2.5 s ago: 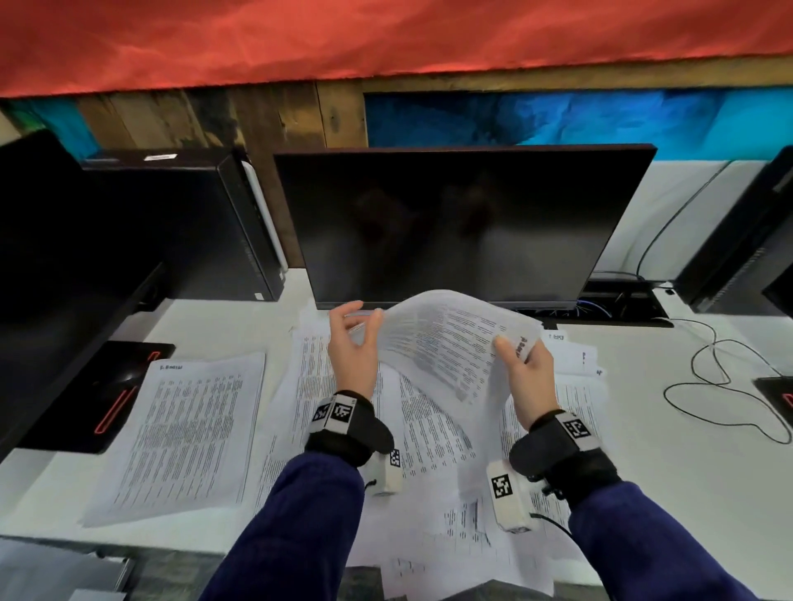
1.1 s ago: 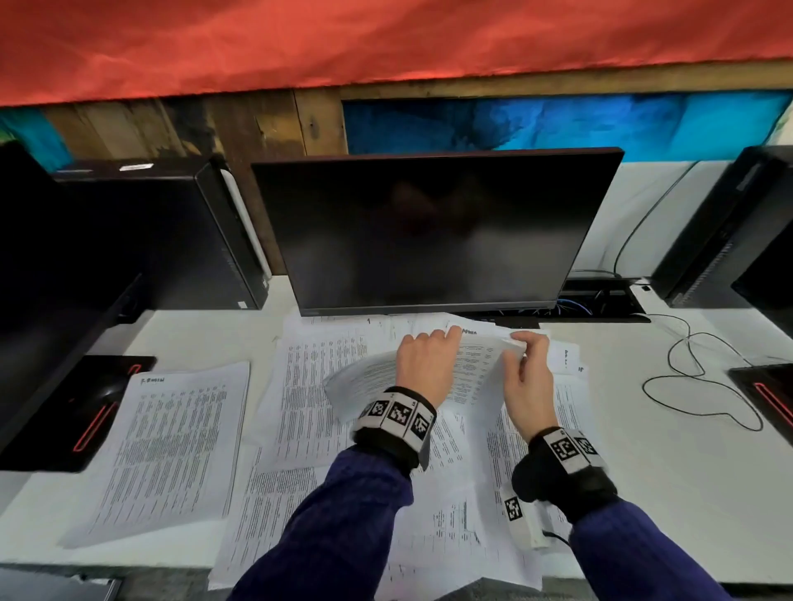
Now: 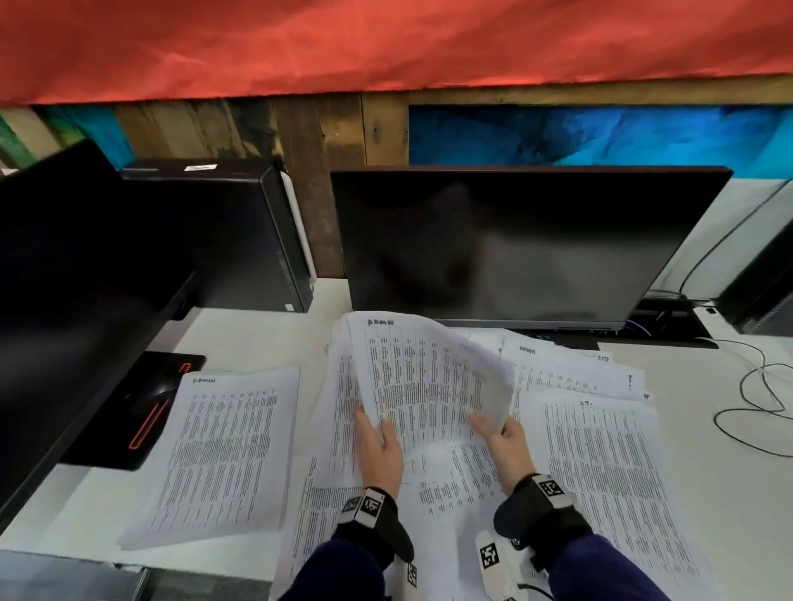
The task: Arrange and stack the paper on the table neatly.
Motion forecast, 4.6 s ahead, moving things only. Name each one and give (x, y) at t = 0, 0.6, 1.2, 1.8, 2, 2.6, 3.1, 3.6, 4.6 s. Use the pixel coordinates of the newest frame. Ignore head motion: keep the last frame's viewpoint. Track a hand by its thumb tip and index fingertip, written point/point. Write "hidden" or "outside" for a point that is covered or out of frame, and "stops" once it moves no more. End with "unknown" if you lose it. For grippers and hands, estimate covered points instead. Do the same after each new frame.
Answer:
stack of printed paper sheets: (428, 382) (284, 402) (217, 458) stops
stack of printed paper sheets: hidden (392, 405) (392, 405) (423, 443) (441, 466) (414, 461) (411, 475) (429, 469) (442, 476)
left hand: (386, 415)/(361, 402) (223, 443)/(226, 421) (240, 436)/(233, 415) (339, 433)/(336, 426) (355, 440)/(349, 429) (376, 454)/(370, 440) (355, 450)/(354, 427) (376, 455)/(372, 430) (392, 459)/(381, 437)
right hand: (468, 416)/(467, 410) (442, 449)/(449, 440) (427, 449)/(454, 440) (469, 458)/(480, 461) (493, 482)/(509, 489) (460, 457)/(463, 445) (587, 510)/(669, 512) (613, 509)/(670, 501) (692, 437)/(681, 423)

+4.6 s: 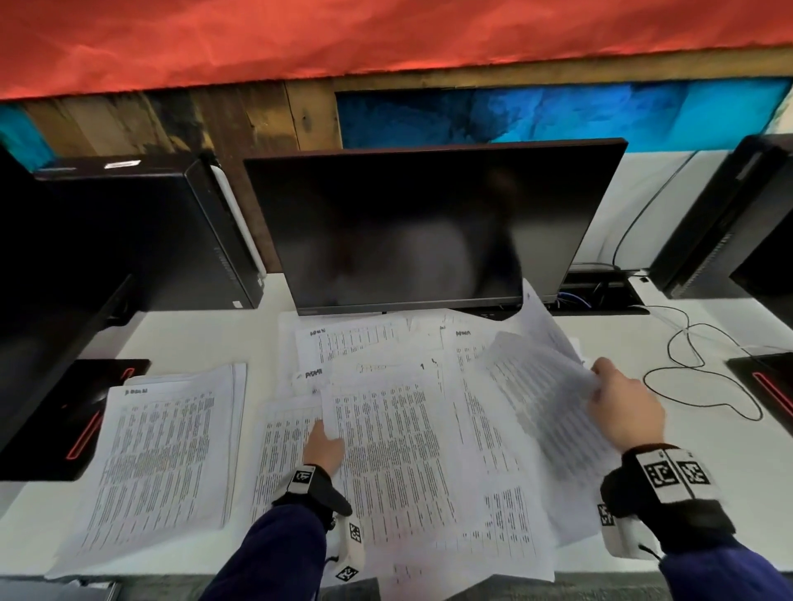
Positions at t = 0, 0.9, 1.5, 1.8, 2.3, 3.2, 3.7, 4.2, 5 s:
stack of printed paper sheets: (394, 456) (410, 440) (383, 433) (382, 409) (412, 438) (416, 436) (467, 425) (366, 474) (450, 443)
left hand: (338, 443)/(329, 424) (332, 400)/(323, 423) (326, 440)/(306, 414) (329, 434)/(315, 407) (353, 444)/(331, 421) (367, 433)/(341, 404) (307, 468)/(259, 452) (290, 469)/(263, 467) (392, 426)/(368, 420)
right hand: (606, 393)/(597, 382) (480, 413)/(499, 402) (573, 433)/(576, 424) (594, 433)/(589, 413) (687, 363)/(671, 336) (464, 421)/(480, 404) (512, 424)/(507, 406) (395, 455)/(398, 439) (485, 431)/(515, 426)

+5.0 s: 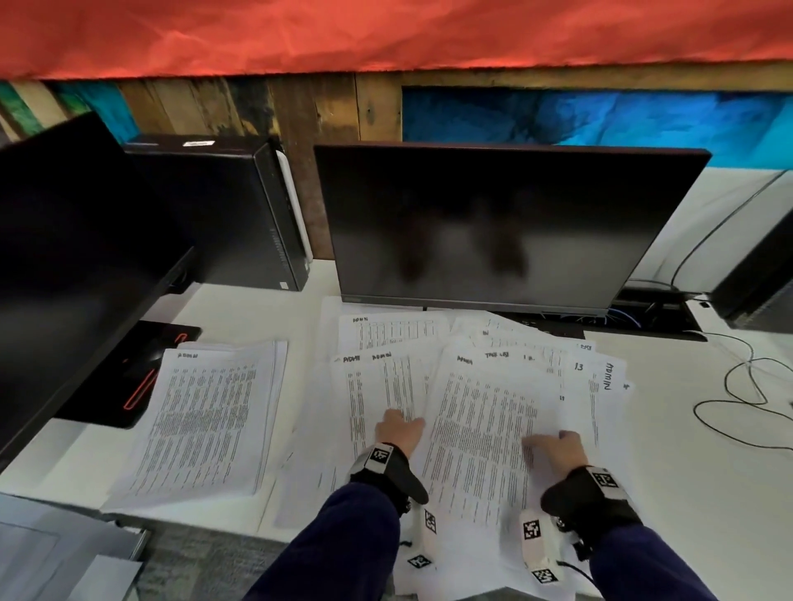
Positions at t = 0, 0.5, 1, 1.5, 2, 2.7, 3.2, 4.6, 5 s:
stack of printed paper sheets: (477, 446) (481, 426) (438, 313) (426, 339) (408, 336) (414, 325) (419, 333) (410, 351) (427, 337)
left hand: (422, 420)/(398, 412) (432, 411)/(428, 379) (392, 321)/(371, 295) (382, 336)/(362, 311) (360, 325)/(344, 308) (409, 290)/(407, 284) (361, 336)/(342, 309) (349, 311)/(352, 315) (409, 311)/(424, 297)
right hand: (517, 439)/(547, 438) (526, 446)/(545, 434) (487, 325)/(482, 310) (469, 343)/(483, 318) (448, 326)/(468, 308) (445, 299)/(443, 295) (476, 351)/(488, 327) (489, 337)/(481, 336) (507, 351)/(556, 318)

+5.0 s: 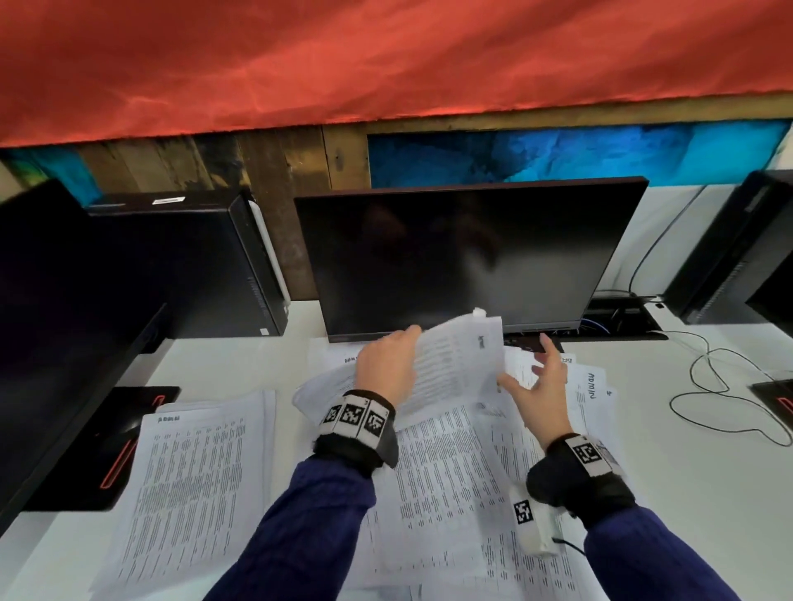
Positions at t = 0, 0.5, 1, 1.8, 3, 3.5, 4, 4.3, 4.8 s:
stack of printed paper sheets: (424, 369) (421, 350) (416, 379) (418, 378) (210, 477) (192, 487) stops
stack of printed paper sheets: hidden hidden hidden hidden (422, 456) (422, 456) (375, 461) (362, 459) (330, 442)
left hand: (403, 346)/(416, 331) (370, 348)/(363, 328) (374, 370)/(348, 351) (370, 359)/(352, 343) (141, 535)/(154, 501) (188, 475)/(171, 451) (351, 460)/(331, 464) (311, 469)/(310, 450) (279, 459)/(260, 444)
right hand: (500, 373)/(540, 336) (467, 349)/(461, 336) (466, 342)/(476, 297) (457, 370)/(458, 348) (424, 456)/(437, 440) (459, 460)/(476, 443) (417, 465)/(439, 454) (463, 456)/(465, 457) (526, 495)/(568, 482)

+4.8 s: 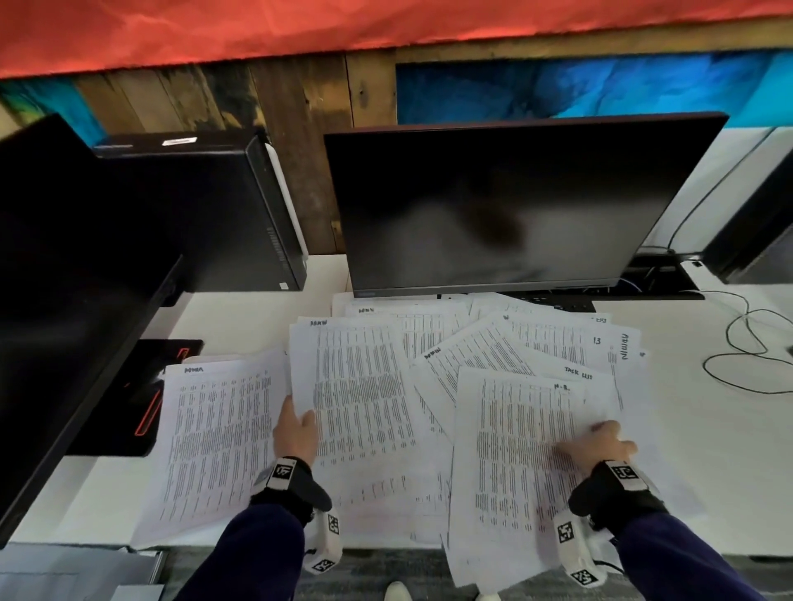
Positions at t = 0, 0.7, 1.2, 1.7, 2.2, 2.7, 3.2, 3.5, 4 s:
stack of printed paper sheets: (359, 397) (459, 405) (464, 382) (411, 389) (467, 399) (512, 388) (529, 401) (499, 384) (399, 382)
left hand: (309, 412)/(288, 397) (418, 427)/(411, 413) (432, 410)/(426, 398) (372, 414)/(330, 398) (418, 409)/(409, 385) (467, 400)/(462, 369) (478, 404)/(473, 388) (444, 392)/(435, 370) (341, 402)/(327, 391)
right hand: (554, 451)/(597, 439) (557, 446)/(603, 439) (548, 380)/(540, 376) (573, 408)/(610, 406) (577, 402)/(590, 406) (575, 424)/(582, 416) (572, 421)/(595, 422) (574, 403)/(579, 398) (459, 382)/(485, 378)

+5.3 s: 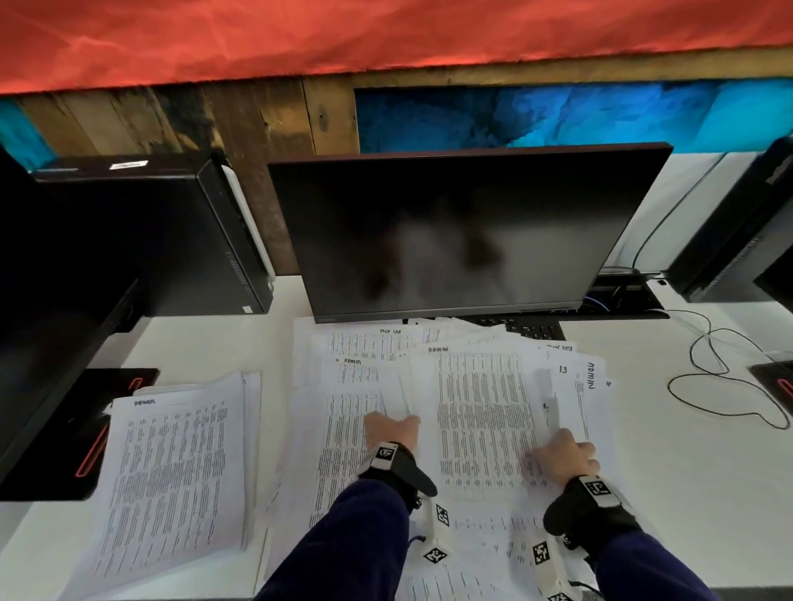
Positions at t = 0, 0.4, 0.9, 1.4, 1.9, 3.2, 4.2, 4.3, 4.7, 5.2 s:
stack of printed paper sheets: (481, 419) (473, 417) (432, 366) (410, 351) (394, 371) (372, 360) (376, 351) (387, 347) (425, 358) (416, 389)
left hand: (415, 423)/(386, 422) (426, 429)/(422, 414) (376, 379)/(357, 363) (367, 360)/(346, 348) (351, 363)/(328, 347) (324, 353)/(300, 335) (348, 317)/(357, 311) (367, 315)/(379, 310) (335, 338)/(319, 334) (341, 346)/(332, 351)
right hand: (540, 454)/(557, 441) (528, 456)/(543, 433) (487, 379)/(481, 362) (457, 365)/(458, 344) (438, 362)/(449, 325) (418, 345)/(425, 322) (416, 321)/(415, 265) (416, 319)/(403, 301) (484, 354)/(480, 340) (478, 366)/(499, 322)

